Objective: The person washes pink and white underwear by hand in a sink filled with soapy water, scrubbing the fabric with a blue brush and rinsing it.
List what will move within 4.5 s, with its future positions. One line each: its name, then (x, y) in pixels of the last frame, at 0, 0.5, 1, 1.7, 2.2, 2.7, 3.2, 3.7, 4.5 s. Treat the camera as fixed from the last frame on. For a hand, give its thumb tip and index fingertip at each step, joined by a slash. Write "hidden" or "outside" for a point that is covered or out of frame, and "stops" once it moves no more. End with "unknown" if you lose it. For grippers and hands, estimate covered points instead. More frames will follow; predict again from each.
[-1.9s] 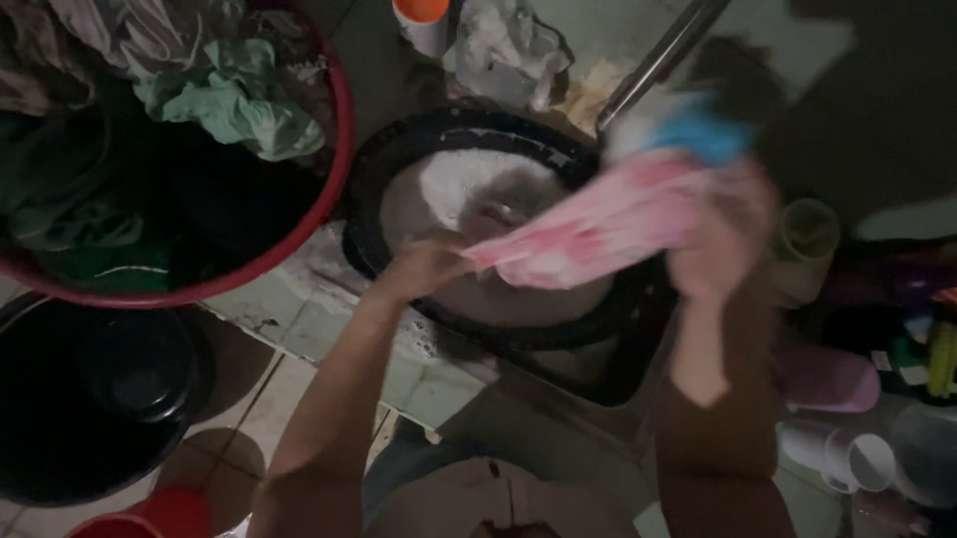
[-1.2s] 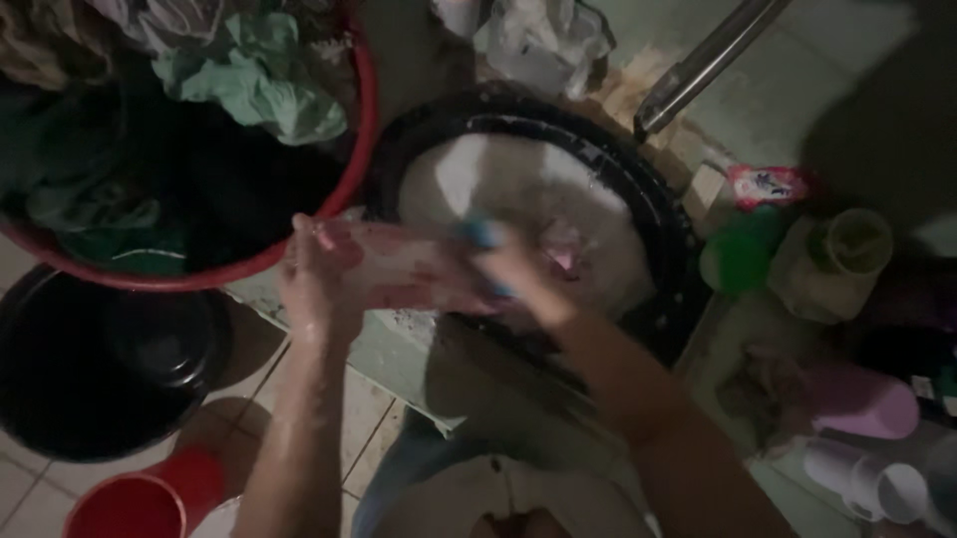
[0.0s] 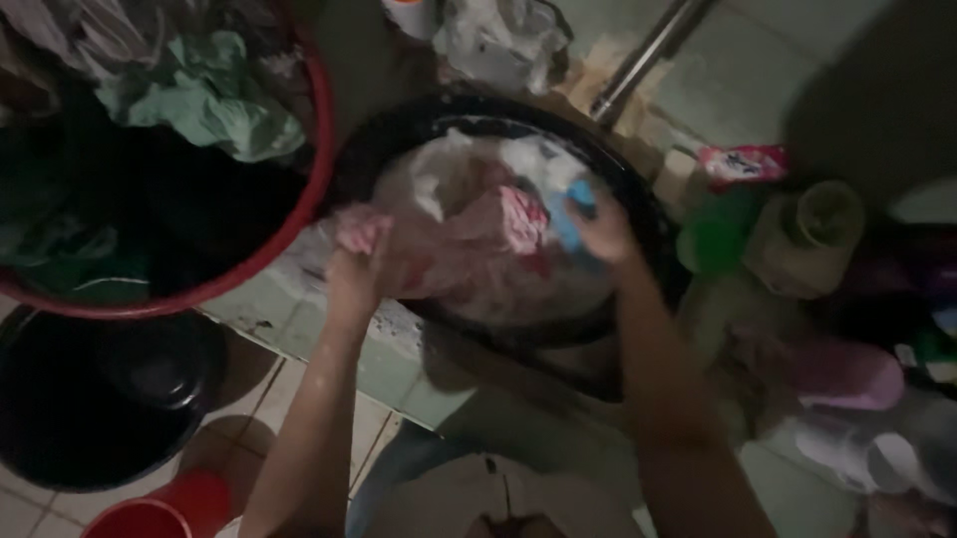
pink and white patterned underwear: (456, 247) (417, 214) (474, 246) (441, 270) (450, 249) (497, 227) (417, 282) (473, 259) (464, 252)
blue scrub brush: (571, 214) (456, 178) (544, 228) (528, 213) (534, 163) (585, 179) (488, 241) (377, 292) hidden
left hand: (406, 244)/(403, 240) (361, 193)/(382, 183) (459, 246)/(476, 235) (382, 258)/(383, 266) (393, 206)/(382, 200) (469, 254)/(422, 224) (352, 285)/(369, 281) (354, 253)/(376, 253) (466, 195)/(479, 193)
right hand: (549, 200)/(558, 190) (440, 220)/(455, 201) (533, 239)/(532, 231) (509, 200)/(519, 184) (509, 210)/(517, 178) (577, 211)/(579, 193) (457, 228)/(468, 229) (407, 269)/(421, 261) (493, 217)/(490, 172)

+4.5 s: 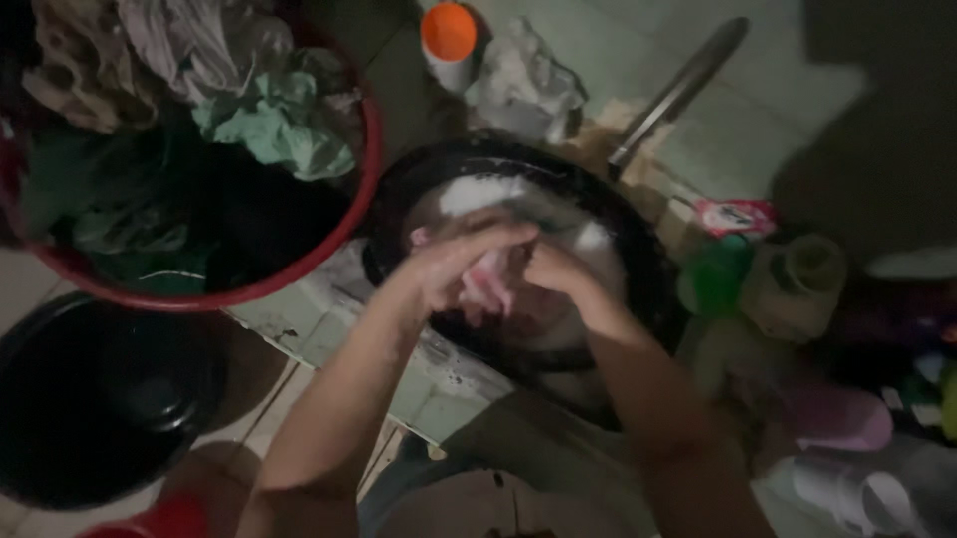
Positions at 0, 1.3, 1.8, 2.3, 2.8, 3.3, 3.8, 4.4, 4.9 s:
pink and white patterned underwear: (487, 281) (568, 183) (620, 165) (542, 282) (525, 305) (544, 286) (550, 264) (568, 241) (519, 240)
left hand: (501, 224)/(510, 224) outside unknown
right hand: (512, 257)/(513, 217) (703, 194)/(688, 175) (878, 141)/(873, 97) (617, 263)/(604, 253) (541, 318)/(543, 308) (540, 275)/(549, 256) (599, 259)/(607, 258) (564, 247)/(571, 246) (529, 228)/(536, 228)

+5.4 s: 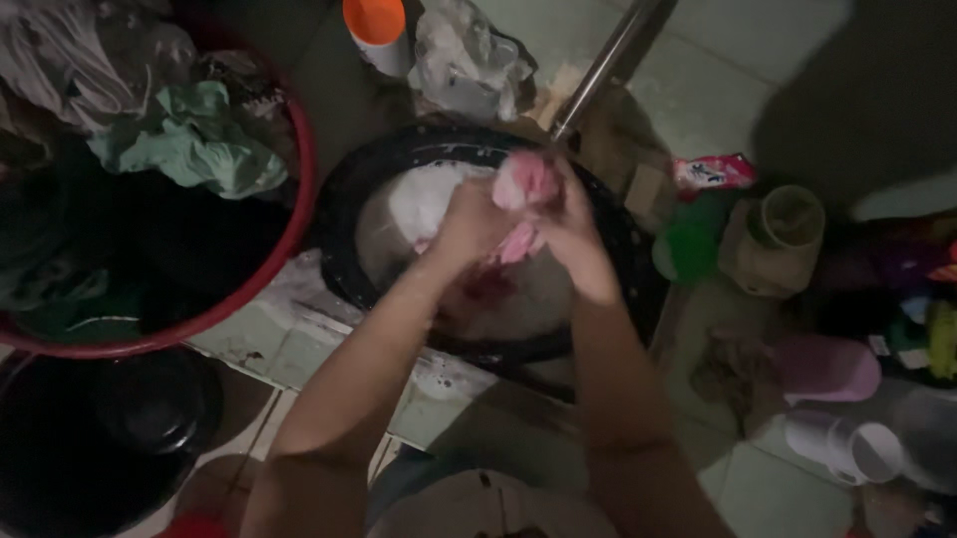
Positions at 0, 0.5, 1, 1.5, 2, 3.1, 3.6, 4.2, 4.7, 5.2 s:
pink and white patterned underwear: (516, 221) (481, 234) (487, 266) (536, 234) (499, 243) (498, 247) (461, 232) (511, 258) (494, 239) (490, 253)
left hand: (532, 215)/(520, 203) (472, 167)/(503, 186) (459, 260)/(460, 237) (510, 233)/(500, 208) (489, 200)/(505, 198) (486, 198)/(514, 207) (421, 188)/(460, 193) (502, 206)/(529, 212) (483, 245)/(521, 268) (529, 211)/(537, 211)
right hand: (498, 227)/(522, 220) (446, 208)/(465, 210) (542, 228)/(543, 233) (587, 171)/(588, 175) (514, 217)/(526, 219) (526, 187)/(529, 192) (578, 230)/(591, 233) (503, 208)/(521, 211) (532, 266)/(527, 226) (529, 192)/(547, 202)

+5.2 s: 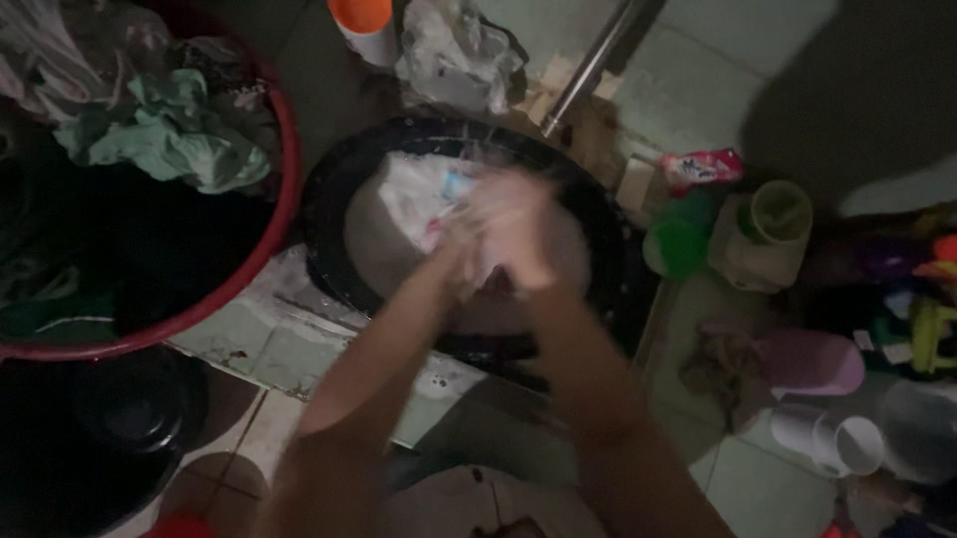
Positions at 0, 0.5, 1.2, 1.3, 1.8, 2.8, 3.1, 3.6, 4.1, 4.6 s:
pink and white patterned underwear: (478, 247) (469, 234) (476, 210) (475, 236) (468, 249) (487, 273) (410, 298) (366, 290) (361, 315) (318, 305)
blue scrub brush: (455, 185) (455, 185) (455, 185) (455, 185) (455, 185) (455, 185) (465, 187) (424, 179) (471, 204) (335, 216)
beige soap bar: (634, 182) (634, 182) (634, 182) (634, 182) (671, 166) (605, 192) (631, 165) stops
left hand: (517, 204)/(525, 204) (439, 207)/(448, 203) (412, 183)/(444, 184) (480, 212)/(504, 213) (465, 221)/(480, 214) (539, 274)/(549, 242) (386, 286)/(393, 250) (360, 285)/(351, 236) (357, 314)/(357, 277) (279, 297)/(323, 263)
right hand: (518, 184)/(536, 195) (535, 221)/(539, 211) (599, 179)/(582, 186) (569, 195)/(574, 189) (638, 184)/(652, 176) (590, 197)/(597, 170) (504, 193)/(503, 183) (473, 212)/(485, 173) (525, 193)/(521, 199) (361, 253)/(372, 232)

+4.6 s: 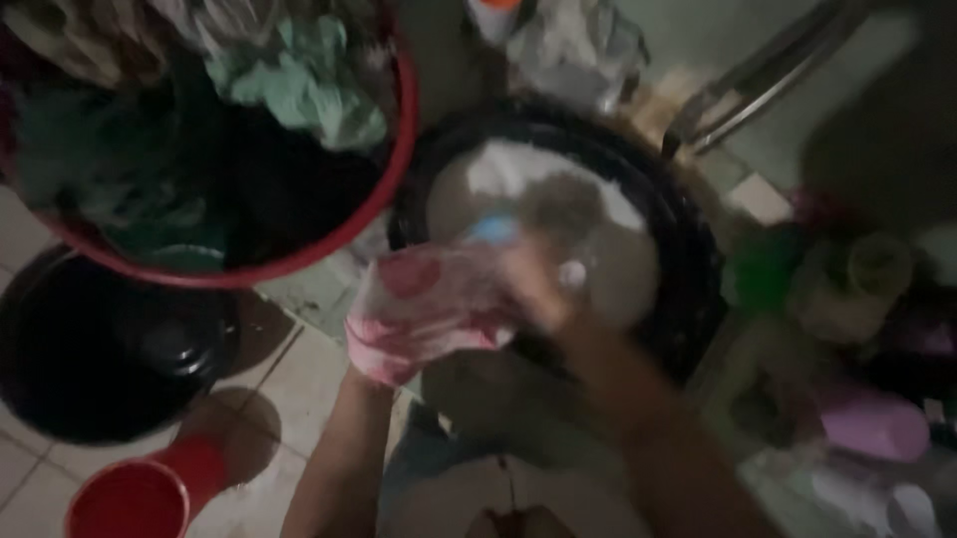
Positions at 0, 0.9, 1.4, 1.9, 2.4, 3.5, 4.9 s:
pink and white patterned underwear: (426, 306) (455, 309) (430, 321) (447, 325) (501, 287) (420, 320) (457, 329)
blue scrub brush: (495, 232) (597, 269) (463, 276) (563, 289) (717, 240) (541, 292) (472, 269)
left hand: (396, 291)/(436, 266) (440, 286)/(449, 230) (409, 320)/(407, 282) (404, 302)/(415, 280) (410, 236)/(420, 223) (349, 256)/(384, 245) (386, 292)/(411, 283)
right hand: (460, 261)/(469, 242) (596, 291)/(589, 284) (476, 281)/(488, 250) (527, 314)/(529, 283) (685, 291)/(683, 257) (530, 271)/(530, 256) (476, 279)/(481, 263)

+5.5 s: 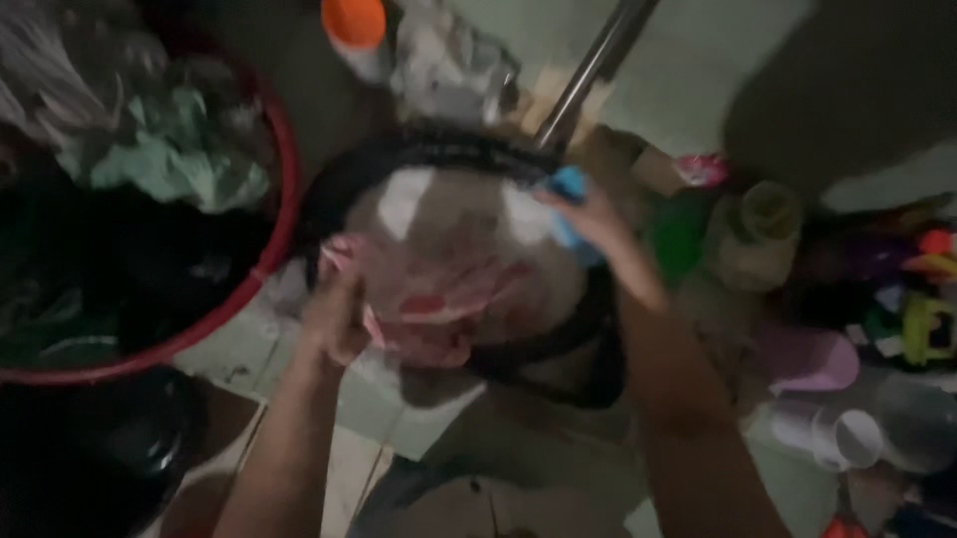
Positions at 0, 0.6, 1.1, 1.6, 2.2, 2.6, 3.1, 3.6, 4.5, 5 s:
pink and white patterned underwear: (426, 291) (458, 267) (488, 251) (471, 265) (479, 234) (473, 244) (489, 271) (431, 268) (387, 285) (421, 242)
blue scrub brush: (567, 206) (629, 199) (629, 199) (629, 199) (629, 199) (629, 199) (629, 199) (621, 165) (411, 260) (502, 201)
left hand: (338, 251)/(364, 248) (356, 193)/(399, 185) (430, 199)/(428, 193) (486, 284)/(473, 241) (491, 151)/(503, 154) (430, 158)/(426, 172) (469, 218)/(489, 220) (364, 273)/(371, 277) (302, 266)/(320, 256) (488, 251)/(489, 216)
right hand: (543, 195)/(560, 186) (537, 248)/(537, 202) (549, 183)/(546, 193) (509, 252)/(506, 240) (551, 197)/(556, 164) (576, 236)/(575, 205) (521, 194)/(528, 205) (629, 178)/(646, 157) (434, 278)/(441, 239) (491, 243)/(496, 240)

